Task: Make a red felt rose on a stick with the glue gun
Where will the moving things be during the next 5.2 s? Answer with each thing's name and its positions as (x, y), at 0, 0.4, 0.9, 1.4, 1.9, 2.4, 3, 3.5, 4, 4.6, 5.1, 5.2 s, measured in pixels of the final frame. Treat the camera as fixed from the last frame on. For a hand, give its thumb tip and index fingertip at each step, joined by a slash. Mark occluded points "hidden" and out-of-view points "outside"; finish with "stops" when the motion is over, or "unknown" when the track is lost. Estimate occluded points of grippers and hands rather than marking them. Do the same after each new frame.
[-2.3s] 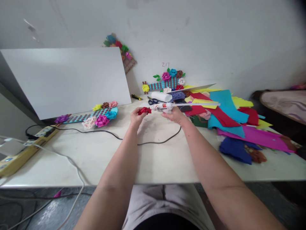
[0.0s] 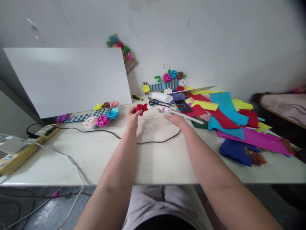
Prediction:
red felt rose: (142, 109) (145, 109) (153, 113) (156, 116) (157, 116) (153, 113) (152, 113) (157, 115) (155, 114) (157, 115) stops
left hand: (142, 109)/(140, 108) (144, 109)/(142, 108) (153, 114)/(151, 111) (157, 117)/(154, 113) (157, 117)/(155, 111) (153, 113)/(148, 110) (151, 112)/(146, 108) (155, 114)/(150, 109) (156, 115)/(151, 110) (156, 117)/(154, 112) stops

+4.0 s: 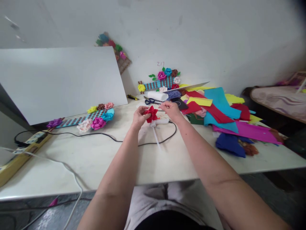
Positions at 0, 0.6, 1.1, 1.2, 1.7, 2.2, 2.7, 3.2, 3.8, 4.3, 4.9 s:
red felt rose: (152, 114) (153, 114) (155, 115) (154, 115) (150, 112) (151, 112) (153, 112) (155, 115) (149, 111) (148, 111) (146, 110)
thin wooden stick: hidden hidden hidden hidden hidden hidden hidden hidden (178, 123) (174, 122) (164, 103)
left hand: (152, 114)/(147, 109) (153, 116)/(150, 111) (152, 116)/(150, 113) (152, 116)/(150, 113) (149, 112)/(144, 109) (150, 112)/(143, 106) (152, 112)/(146, 107) (154, 116)/(151, 107) (149, 112)/(144, 106) (147, 111)/(142, 106) (145, 110)/(140, 106)
right hand: (159, 106)/(159, 109) (156, 111)/(154, 112) (157, 108)/(157, 110) (158, 106)/(158, 108) (179, 96)/(177, 96) (162, 107)/(162, 110) (156, 109)/(157, 111) (156, 110)/(156, 113) (175, 120)/(172, 120) (175, 119)/(174, 118) (164, 107)/(165, 111)

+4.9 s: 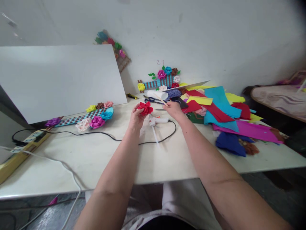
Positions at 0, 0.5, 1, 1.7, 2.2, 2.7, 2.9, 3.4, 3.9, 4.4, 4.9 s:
red felt rose: (145, 109) (147, 108) (150, 110) (154, 114) (154, 114) (154, 118) (153, 118) (151, 118) (149, 119) stops
thin wooden stick: (164, 102) (155, 102) (156, 100) (154, 101) (155, 100) (152, 102) (152, 102) (156, 101) (158, 110) (155, 111) (153, 110)
left hand: (144, 109)/(139, 105) (146, 109)/(141, 104) (149, 110)/(143, 101) (154, 117)/(152, 103) (154, 117)/(153, 104) (152, 110)/(152, 111) (153, 112)/(152, 113) stops
right hand: (163, 106)/(164, 109) (152, 110)/(156, 113) (156, 108)/(159, 111) (156, 109)/(159, 112) (157, 108)/(157, 111) (155, 110)/(157, 113) (154, 111)/(155, 113) (158, 103)/(154, 108) (156, 109)/(152, 110) (154, 111)/(150, 111) (154, 112)/(149, 110)

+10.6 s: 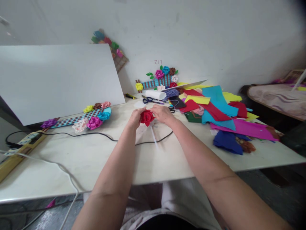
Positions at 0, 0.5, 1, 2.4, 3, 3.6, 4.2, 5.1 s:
left hand: (147, 107)/(146, 111) (146, 108)/(145, 112) (144, 109)/(145, 111) (142, 109)/(142, 110) (144, 106)/(143, 111) (147, 108)/(144, 115) (148, 109)/(145, 115) (145, 112)/(143, 118)

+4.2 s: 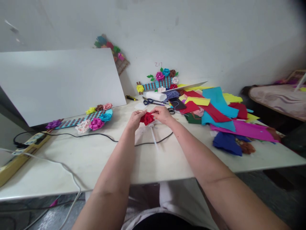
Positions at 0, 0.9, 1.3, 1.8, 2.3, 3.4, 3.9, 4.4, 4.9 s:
red felt rose: (147, 118) (146, 121) (146, 121) (146, 122) (145, 121) (143, 119) (140, 118) (138, 117) (136, 115)
thin wooden stick: (149, 112) (147, 115) (149, 116) (149, 116) (148, 116) (147, 115) (151, 114) (170, 105) (171, 106)
left hand: (148, 110)/(145, 116) (145, 114)/(144, 119) (146, 116)/(146, 120) (144, 117)/(145, 118) (143, 117)/(144, 118) (145, 120)/(145, 116) (142, 119)/(140, 115) (141, 118)/(139, 114) (141, 117)/(138, 113)
right hand: (152, 114)/(149, 115) (150, 116)/(147, 115) (153, 117)/(148, 117) (153, 118)/(147, 118) (150, 118)/(146, 119) (150, 115)/(146, 117) (151, 115)/(150, 116) (169, 111)/(169, 112) (172, 114)/(170, 115)

